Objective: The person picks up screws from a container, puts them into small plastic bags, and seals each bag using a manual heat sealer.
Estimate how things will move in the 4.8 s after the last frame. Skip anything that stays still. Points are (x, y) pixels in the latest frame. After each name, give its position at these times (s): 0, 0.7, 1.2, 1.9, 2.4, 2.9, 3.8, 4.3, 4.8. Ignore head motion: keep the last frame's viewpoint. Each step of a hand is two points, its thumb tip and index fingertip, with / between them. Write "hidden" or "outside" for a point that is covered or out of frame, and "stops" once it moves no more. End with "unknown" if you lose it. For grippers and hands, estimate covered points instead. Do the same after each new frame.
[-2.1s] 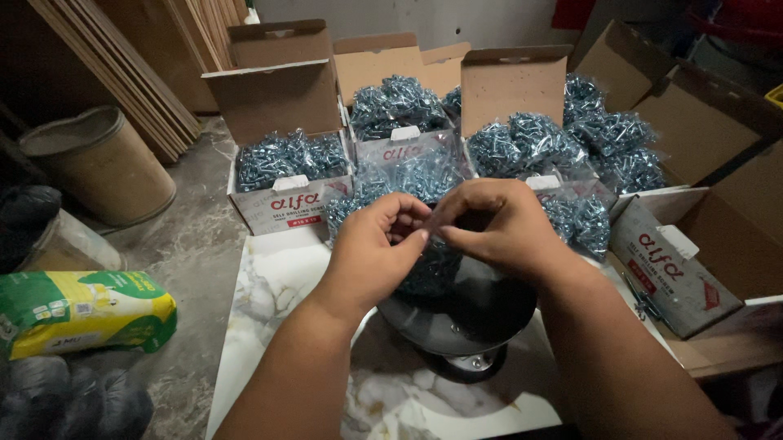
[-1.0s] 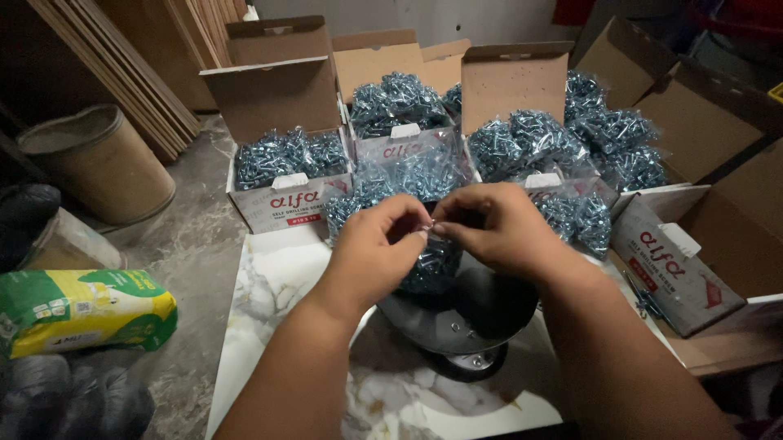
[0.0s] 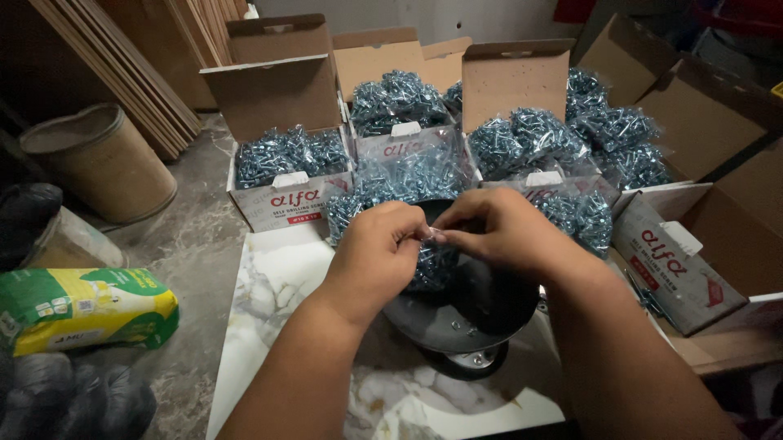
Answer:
small clear bag of screws: (431, 262) (428, 261) (430, 262) (422, 264) (419, 263) (420, 264) (413, 270) (418, 268) (407, 251)
metal stapler with green trim: hidden hidden (575, 329) (607, 211) (483, 177) (474, 178) (447, 207) stops
left hand: (412, 229)/(420, 244) (427, 229)/(424, 237) (421, 237)/(424, 244) (420, 239)/(421, 244) (420, 233)/(418, 240) (417, 233)/(418, 240) (417, 233)/(416, 236) (421, 237)/(420, 237) (446, 257)/(420, 230)
right hand: (438, 240)/(434, 227) (441, 229)/(438, 225) (586, 328)/(584, 287) (610, 225)/(607, 220) (491, 148)/(461, 159) (485, 175)/(463, 160) (443, 227)/(439, 195) (444, 223)/(443, 201) (440, 221)/(440, 200)

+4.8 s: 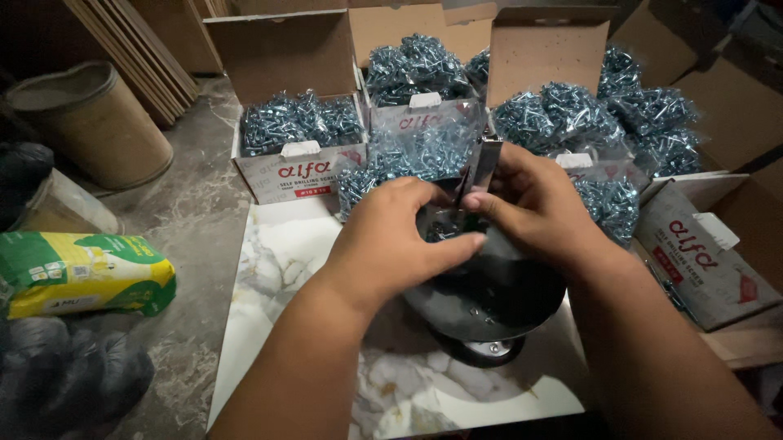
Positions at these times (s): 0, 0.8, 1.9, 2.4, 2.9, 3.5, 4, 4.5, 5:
small clear bag of screws: (445, 227) (450, 227) (455, 211) (331, 94) (334, 110) (323, 104) stops
metal stapler with green trim: (478, 178) (481, 187) (505, 222) (481, 238) (483, 242) (497, 263) stops
small clear bag of screws: (620, 209) (620, 209) (620, 209) (620, 209) (620, 209) (620, 209) (629, 199) (599, 163) (447, 229)
left hand: (476, 237)/(445, 207) (464, 235)/(447, 229) (454, 232)/(447, 193) (340, 108)/(301, 71) (329, 82)/(309, 80) (525, 239)/(513, 200) (448, 198)/(452, 188) (471, 224)/(470, 188) (465, 273)/(441, 214)
right hand: (466, 198)/(467, 176) (463, 207)/(476, 201) (496, 248)/(504, 210) (475, 257)/(495, 228) (483, 261)/(490, 234) (636, 148)/(649, 120) (685, 176)/(661, 174) (675, 102)/(653, 113) (466, 206)/(469, 212)

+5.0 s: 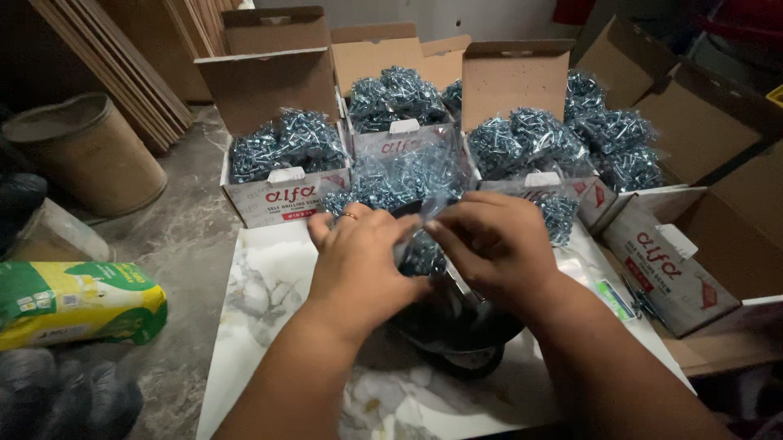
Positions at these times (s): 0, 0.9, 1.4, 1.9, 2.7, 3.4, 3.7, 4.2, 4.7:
small clear bag of screws: (422, 248) (419, 252) (427, 267) (423, 259) (421, 259) stops
left hand: (440, 289)/(417, 234) (433, 281)/(428, 238) (439, 242)/(442, 241) (421, 211)/(429, 217) (421, 216)/(421, 212) (420, 209)/(423, 215) (400, 220)/(399, 220) (421, 233)/(414, 243) (424, 232)/(428, 220)
right hand: (432, 226)/(436, 232) (446, 263)/(455, 256) (448, 257)/(480, 250) (434, 242)/(442, 226) (442, 244)/(454, 236) (445, 247)/(433, 245) (446, 249)/(429, 236) (446, 239)/(424, 225) (438, 244)/(439, 231)

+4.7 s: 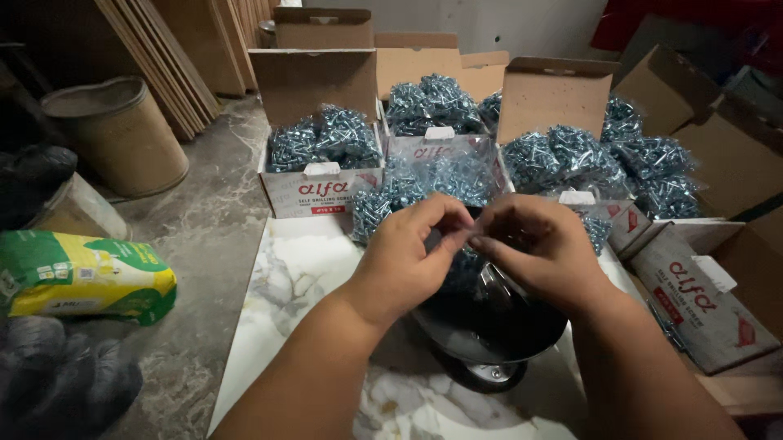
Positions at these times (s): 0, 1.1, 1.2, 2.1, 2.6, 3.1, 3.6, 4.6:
metal stapler with green trim: (497, 280) (497, 280) (497, 280) (497, 280) (495, 279) (494, 279) (524, 202) (486, 215)
left hand: (468, 235)/(474, 223) (455, 240)/(465, 234) (454, 240)/(466, 236) (451, 237)/(465, 241) (458, 241)/(458, 243) (458, 240)/(457, 241) (460, 243)/(457, 246) (458, 246)/(450, 242)
right hand: (478, 249)/(481, 236) (478, 247)/(471, 230) (482, 251)/(473, 241) (473, 251)/(469, 239) (472, 253)/(477, 242) (474, 309)/(504, 267) (519, 218)/(519, 191) (489, 241)/(486, 222)

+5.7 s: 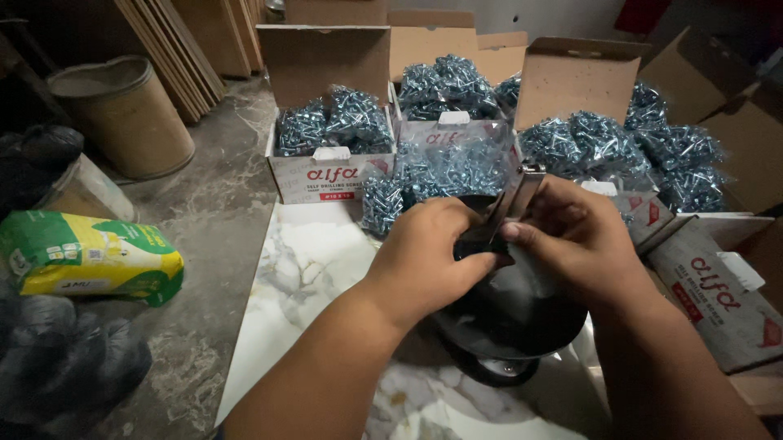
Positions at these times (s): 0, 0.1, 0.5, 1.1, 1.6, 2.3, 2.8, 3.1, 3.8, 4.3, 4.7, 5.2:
metal stapler with green trim: (513, 208) (511, 208) (514, 212) (549, 189) (546, 178) (551, 178) (497, 244) (492, 260) (513, 252) (511, 250) (520, 249) (536, 259)
small clear bag of screws: (480, 248) (479, 248) (479, 252) (475, 251) (477, 212) (322, 100) (328, 102) stops
small clear bag of screws: (382, 204) (382, 204) (382, 204) (382, 204) (382, 204) (382, 204) (382, 204) (382, 204) (382, 204) (379, 208) (423, 182) (483, 256)
left hand: (490, 257)/(488, 229) (492, 257)/(486, 232) (490, 261)/(478, 242) (482, 287)/(479, 226) (480, 247)/(469, 197) (321, 89)/(297, 74) (304, 77)/(267, 60) (345, 168)/(342, 150) (386, 177)/(366, 183) (351, 174)/(353, 178) (386, 131)/(381, 138) (490, 217)/(465, 217)
right hand: (503, 225)/(518, 231) (501, 228)/(519, 230) (498, 235)/(516, 237) (535, 203)/(542, 173) (537, 199)/(551, 170) (534, 203)/(545, 175) (495, 263)/(506, 241) (499, 281)/(518, 263) (519, 275)/(516, 243) (515, 276)/(510, 236) (507, 268)/(509, 225) (491, 225)/(496, 196)

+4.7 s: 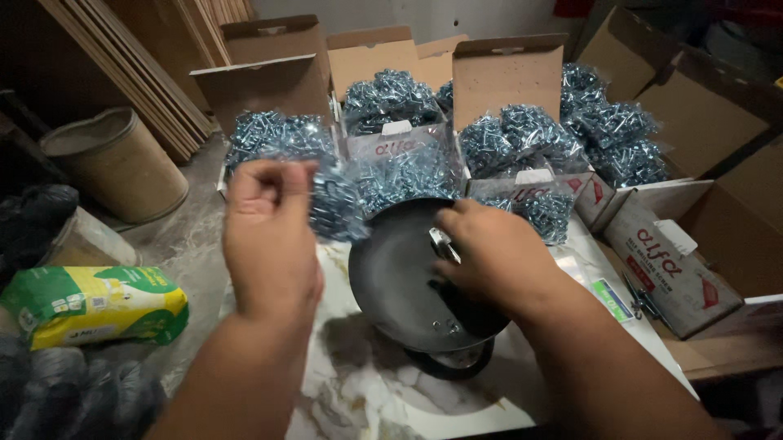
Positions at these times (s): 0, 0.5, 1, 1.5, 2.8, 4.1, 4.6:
metal stapler with green trim: (447, 248) (450, 257) (455, 269) (455, 269) (455, 269) hidden hidden
small clear bag of screws: (332, 200) (409, 260) (415, 254) (434, 244) (412, 269) (409, 268) (403, 271)
left hand: (295, 159)/(289, 166) (416, 222)/(392, 225) (419, 303)/(404, 257) (413, 289)/(412, 238) (409, 233)/(420, 234) (404, 214)/(416, 214) (406, 216)/(415, 218)
right hand: (444, 267)/(444, 226) (411, 230)/(415, 202) (439, 210)/(439, 208) (461, 192)/(467, 189) (418, 230)/(428, 200) (432, 247)/(426, 249) (421, 255)/(419, 253)

